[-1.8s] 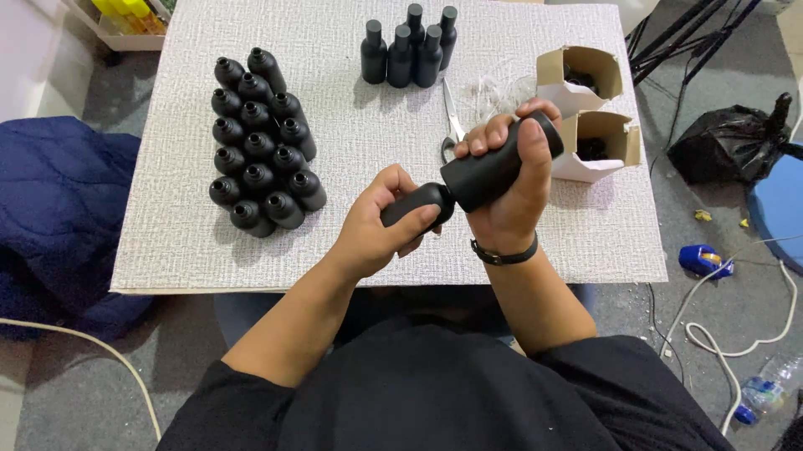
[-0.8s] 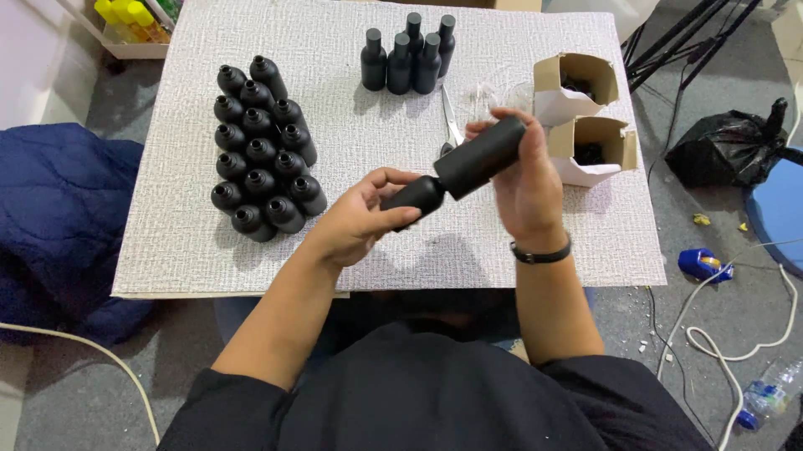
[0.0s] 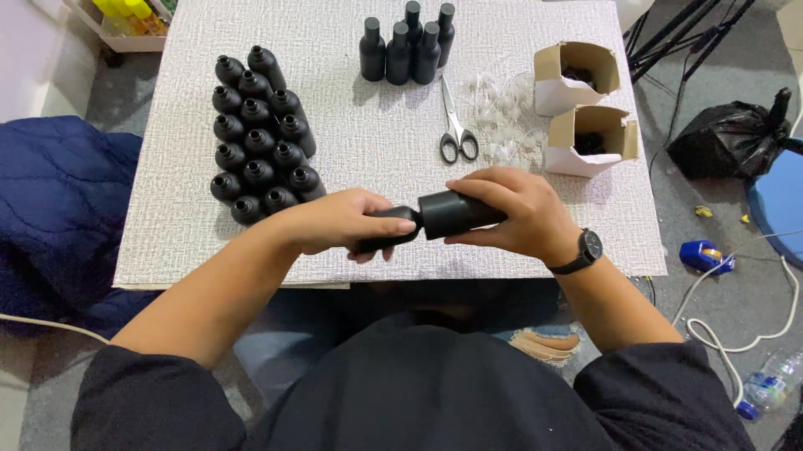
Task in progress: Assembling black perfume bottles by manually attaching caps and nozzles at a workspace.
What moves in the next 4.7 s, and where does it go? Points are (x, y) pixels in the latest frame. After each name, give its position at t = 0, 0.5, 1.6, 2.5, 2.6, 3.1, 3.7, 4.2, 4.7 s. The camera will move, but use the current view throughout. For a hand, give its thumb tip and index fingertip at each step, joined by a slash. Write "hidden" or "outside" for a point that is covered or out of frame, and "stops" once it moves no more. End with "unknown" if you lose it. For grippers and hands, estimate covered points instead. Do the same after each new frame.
black perfume bottle: (386, 228) (388, 210) (377, 226) (373, 207) (373, 209) (384, 204) (388, 189) (402, 189) (410, 158)
black cylindrical pressing tool: (467, 212) (474, 207) (454, 215) (460, 205) (460, 207) (466, 195) (497, 185) (533, 188) (505, 179)
left hand: (412, 225)/(398, 243) (413, 231)/(412, 207) (392, 220)/(391, 225) (395, 222)/(389, 201) (394, 225)/(388, 201) (397, 230)/(392, 191) (377, 187)/(408, 179) (387, 179)/(409, 160) (413, 142)/(419, 133)
right hand: (443, 234)/(450, 187) (449, 227)/(454, 181) (431, 234)/(436, 195) (433, 227)/(440, 178) (434, 230)/(440, 181) (445, 221)/(444, 169) (485, 202)/(494, 168) (518, 202)/(534, 162) (486, 182)/(515, 136)

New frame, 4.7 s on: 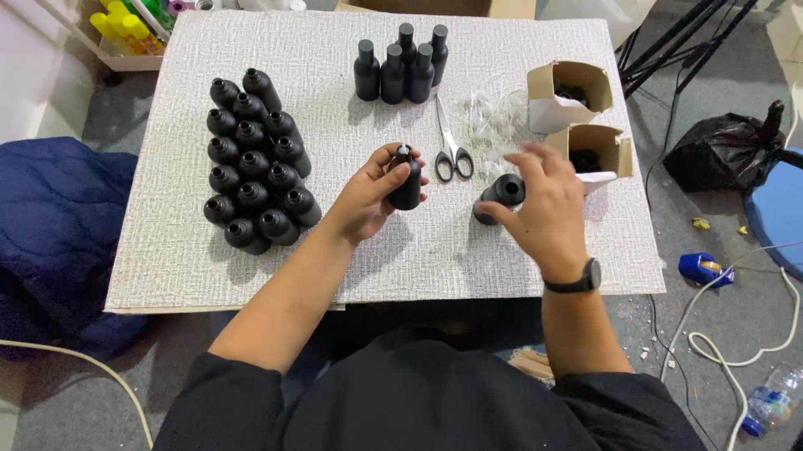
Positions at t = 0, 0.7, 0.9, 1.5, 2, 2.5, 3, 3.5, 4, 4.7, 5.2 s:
black perfume bottle: (404, 180) (399, 170) (398, 172) (402, 170) (394, 172) (391, 182) (405, 165) (395, 152) (399, 155) (416, 159) (397, 169)
left hand: (407, 164)/(413, 155) (387, 133)/(402, 150) (399, 144)/(404, 153) (394, 144)/(416, 154) (377, 134)/(402, 165) (384, 138)/(413, 180) (411, 160)/(411, 158) (382, 143)/(387, 133) (383, 142)/(388, 126) (397, 158)/(392, 139) (374, 148)/(390, 142)
right hand: (481, 204)/(508, 158) (416, 145)/(407, 144) (415, 148)/(409, 147) (422, 145)/(414, 143) (413, 154)/(406, 148) (410, 159)/(402, 153) (425, 149)/(418, 142) (394, 167)/(400, 134) (402, 164)/(407, 138) (402, 172)/(426, 145) (416, 166)/(396, 145)

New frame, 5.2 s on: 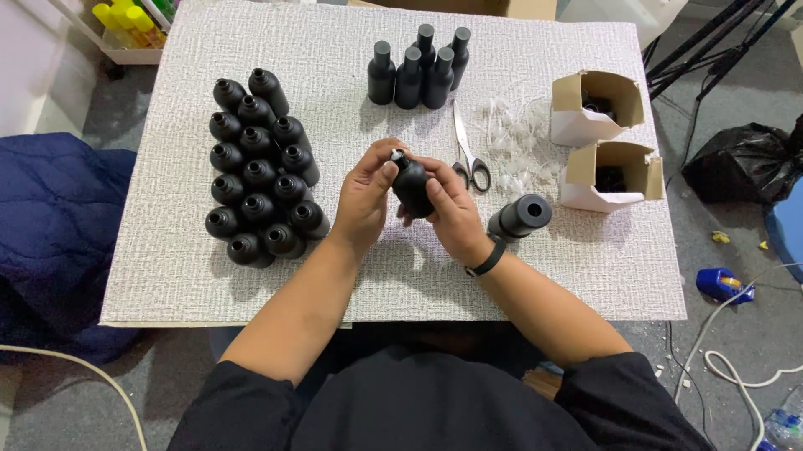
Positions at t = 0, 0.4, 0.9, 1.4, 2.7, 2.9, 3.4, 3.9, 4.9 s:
black perfume bottle: (413, 185) (423, 178) (412, 187) (427, 182) (436, 179) (436, 179) (436, 178) (437, 172) (420, 184)
left hand: (389, 163)/(406, 156) (399, 161)/(404, 155) (395, 157)/(406, 151) (412, 174)/(416, 149) (424, 184)/(416, 164) (428, 182)/(417, 164) (424, 181)/(417, 173) (423, 176)/(424, 141) (399, 165)/(425, 152)
right hand: (433, 183)/(412, 159) (426, 190)/(426, 162) (431, 178)/(404, 166) (435, 189)/(424, 164) (446, 189)/(438, 162) (445, 190)/(436, 162) (451, 188)/(440, 163) (433, 191)/(452, 151) (433, 196)/(441, 157)

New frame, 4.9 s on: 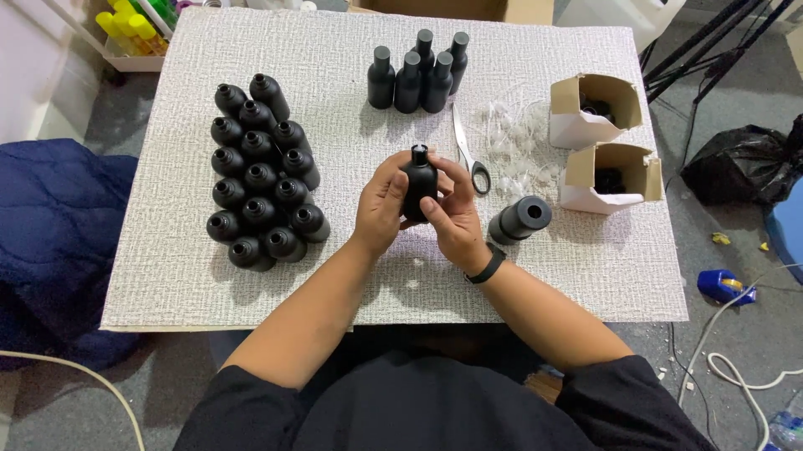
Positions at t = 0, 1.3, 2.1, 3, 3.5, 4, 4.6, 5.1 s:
black perfume bottle: (419, 187) (425, 189) (421, 170) (396, 185) (394, 181) (412, 175) stops
left hand: (399, 168)/(425, 155) (415, 182)/(419, 172) (412, 170)/(414, 135) (389, 164)/(420, 183) (387, 164)/(419, 175) (412, 181)/(416, 145) stops
right hand: (432, 199)/(440, 160) (423, 203)/(443, 166) (415, 198)/(448, 145) (576, 151)/(573, 148) (603, 177)/(595, 178) (607, 179)/(592, 181) (609, 180)/(587, 176) (605, 175)/(598, 168)

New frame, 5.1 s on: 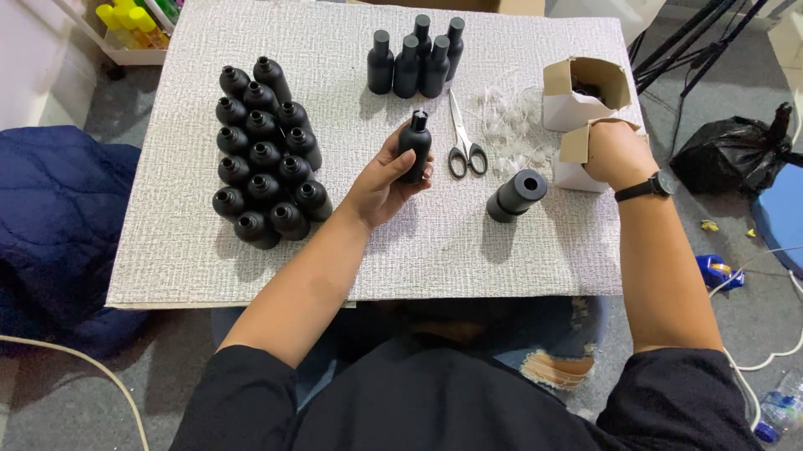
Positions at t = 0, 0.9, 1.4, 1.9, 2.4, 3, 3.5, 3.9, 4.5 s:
black perfume bottle: (414, 150) (413, 152) (412, 147) (411, 147) (413, 148) (417, 151) (416, 149) (393, 141) (395, 152)
small black spray nozzle cap: hidden hidden hidden hidden hidden hidden (572, 133) (435, 116) (431, 124)
left hand: (414, 156)/(419, 121) (411, 154)/(428, 127) (408, 149)/(423, 134) (407, 149)/(422, 134) (411, 155)/(419, 134) (417, 158)/(422, 136) (416, 157)/(418, 135) (387, 133)/(401, 128) (393, 138)/(401, 143)
right hand: (599, 157)/(593, 150) (601, 167)/(587, 163) (603, 163)/(589, 162) (605, 163)/(595, 161) (599, 163)/(583, 159) (591, 156)/(589, 159) (579, 139)/(570, 128) (444, 123)/(437, 108) (443, 125)/(435, 111)

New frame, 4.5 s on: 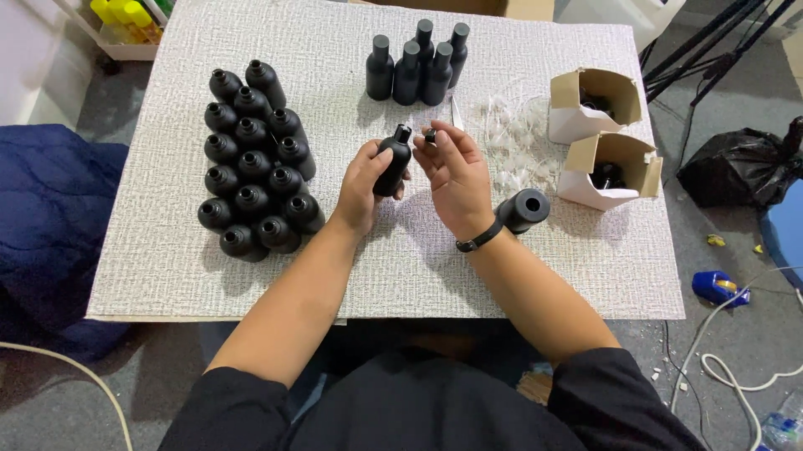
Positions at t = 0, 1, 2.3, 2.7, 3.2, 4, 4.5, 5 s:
black perfume bottle: (391, 164) (403, 177) (405, 178) (405, 177) (403, 177) (398, 178) stops
small black spray nozzle cap: (430, 135) (434, 139) (434, 139) (431, 140) (428, 142) (423, 142) stops
left hand: (390, 150)/(399, 154) (404, 168)/(414, 170) (407, 160)/(417, 172) (407, 159)/(414, 173) (402, 159)/(411, 173) (398, 159)/(409, 173) stops
right hand: (442, 136)/(435, 122) (447, 140)/(444, 140) (446, 141)/(442, 141) (442, 142)/(440, 140) (438, 142)/(436, 138) (434, 140)/(434, 135) (436, 138)/(429, 145) (428, 138)/(426, 157)

